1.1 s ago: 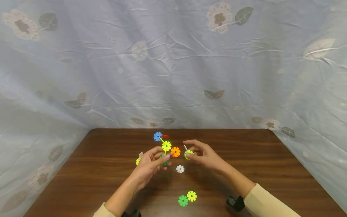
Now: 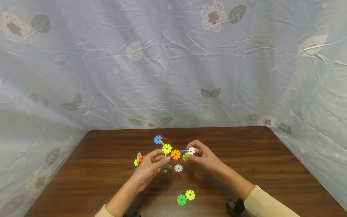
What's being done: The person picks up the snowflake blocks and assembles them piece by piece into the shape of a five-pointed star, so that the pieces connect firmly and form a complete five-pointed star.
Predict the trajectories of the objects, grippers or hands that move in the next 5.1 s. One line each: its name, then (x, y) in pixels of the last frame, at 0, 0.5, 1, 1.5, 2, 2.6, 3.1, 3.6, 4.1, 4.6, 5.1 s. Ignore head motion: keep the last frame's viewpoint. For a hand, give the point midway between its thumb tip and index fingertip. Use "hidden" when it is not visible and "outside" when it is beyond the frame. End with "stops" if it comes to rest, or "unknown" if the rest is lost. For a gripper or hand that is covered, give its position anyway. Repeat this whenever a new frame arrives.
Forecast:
white, blue and yellow snowflake cluster: (188, 153) (188, 151) (187, 151) (186, 151) (185, 151) (186, 155) (185, 158) (184, 159) (183, 160) (181, 161) (182, 159)
left hand: (169, 156) (170, 157) (170, 157) (169, 155) (167, 153) (171, 153) (170, 151) (169, 151) (167, 150) stops
right hand: (186, 151) (186, 151) (184, 150) (181, 149) (182, 149) (182, 153) (182, 157) (182, 158) (180, 158) (178, 159) (180, 156)

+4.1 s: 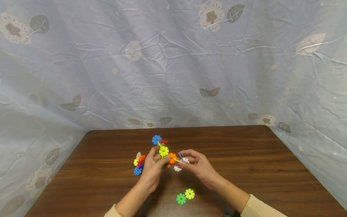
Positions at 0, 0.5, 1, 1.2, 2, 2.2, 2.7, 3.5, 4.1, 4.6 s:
large multicolored snowflake block assembly: (164, 153) (163, 153) (166, 148) (164, 147) (164, 144) (164, 144) (162, 142) (161, 143) (165, 144) (166, 144)
white, blue and yellow snowflake cluster: (182, 160) (180, 161) (182, 158) (179, 157) (177, 158) (176, 159) (173, 159) (170, 161) (172, 164) (172, 164)
single white snowflake block: (178, 168) (178, 168) (178, 168) (178, 168) (178, 168) (178, 168) (178, 168) (178, 167) (185, 159) (181, 153)
right hand: (179, 158) (178, 159) (179, 156) (177, 155) (174, 155) (174, 156) (176, 155) (176, 166) (185, 156) (182, 150)

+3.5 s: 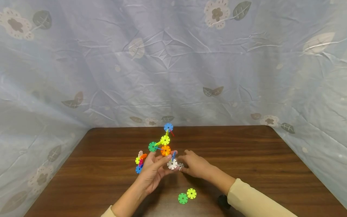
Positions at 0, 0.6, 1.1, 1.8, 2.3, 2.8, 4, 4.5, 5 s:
large multicolored snowflake block assembly: (164, 142) (168, 144) (168, 144) (169, 143) (171, 145) (172, 145) (162, 142) (142, 132) (135, 131)
white, blue and yellow snowflake cluster: (172, 161) (175, 164) (175, 164) (174, 165) (174, 166) (174, 167) (166, 162) (147, 152) (141, 150)
single white snowflake block: (180, 166) (188, 158) (183, 152) (181, 153) (182, 156) (183, 156) (173, 152) (154, 141) (148, 140)
left hand: (166, 151) (171, 152) (172, 154) (172, 154) (173, 156) (175, 156) (165, 151) (146, 141) (139, 140)
right hand: (178, 166) (187, 156) (185, 150) (182, 151) (182, 154) (183, 155) (176, 149) (159, 156) (138, 161)

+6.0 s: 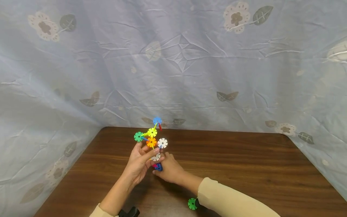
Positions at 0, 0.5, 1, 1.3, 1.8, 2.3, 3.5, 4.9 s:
large multicolored snowflake block assembly: (151, 134) (154, 136) (171, 141) (180, 144) (184, 144) (186, 145) (187, 147) (184, 149)
white, blue and yellow snowflake cluster: (156, 153) (159, 156) (174, 161) (181, 165) (186, 166) (186, 166) (186, 169) (182, 171)
single white snowflake block: (163, 143) (166, 146) (182, 152) (190, 156) (194, 157) (195, 157) (196, 160) (191, 163)
blue, navy and pink snowflake cluster: (158, 166) (169, 161) (201, 155) (208, 156) (211, 156) (215, 156) (212, 161) (206, 164)
left hand: (154, 143) (158, 145) (174, 150) (182, 154) (186, 154) (187, 155) (188, 156) (185, 154)
right hand: (154, 164) (167, 163) (197, 156) (204, 155) (206, 154) (208, 152) (205, 158) (199, 160)

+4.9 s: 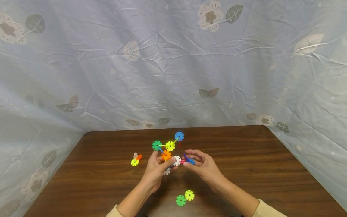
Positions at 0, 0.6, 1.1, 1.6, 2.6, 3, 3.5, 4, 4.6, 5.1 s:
large multicolored snowflake block assembly: (169, 147) (169, 145) (171, 146) (170, 141) (175, 142) (179, 147) stops
white, blue and yellow snowflake cluster: (168, 169) (166, 168) (164, 166) (162, 159) (161, 156) (163, 158) (165, 157) (165, 155) (162, 151) (163, 151)
single white snowflake block: (176, 160) (175, 159) (174, 159) (172, 154) (173, 155) (176, 160) (177, 161) (177, 159) (172, 158) (173, 158)
blue, navy and pink snowflake cluster: (188, 160) (186, 159) (185, 161) (184, 158) (183, 162) (185, 168) (185, 170) (183, 171) (176, 170) (177, 170)
left hand: (170, 152) (170, 151) (170, 150) (164, 143) (168, 147) (172, 151) (173, 152) (173, 152) stops
right hand: (184, 157) (182, 155) (184, 157) (183, 155) (183, 155) (188, 146) stops

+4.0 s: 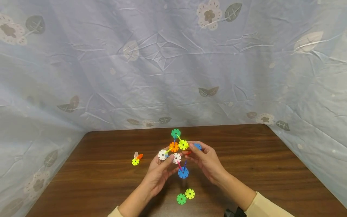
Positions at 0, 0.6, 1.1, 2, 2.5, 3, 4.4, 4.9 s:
large multicolored snowflake block assembly: (182, 145) (181, 144) (182, 145) (181, 145) (179, 143) (177, 141) stops
white, blue and yellow snowflake cluster: (165, 154) (162, 150) (163, 150) (162, 150) (160, 149) (158, 148) stops
single white snowflake block: (177, 158) (173, 156) (174, 157) (172, 156) (171, 154) (169, 153) stops
blue, navy and pink snowflake cluster: (183, 169) (176, 169) (177, 169) (177, 168) (176, 166) (174, 165) stops
single yellow snowflake block: (190, 193) (190, 193) (190, 193) (190, 193) (190, 193) (190, 193) (190, 160) (187, 158)
left hand: (173, 151) (170, 151) (170, 152) (169, 151) (167, 150) (164, 150) stops
right hand: (188, 144) (186, 145) (187, 146) (190, 147) (187, 172) (188, 193) (188, 160) (185, 157)

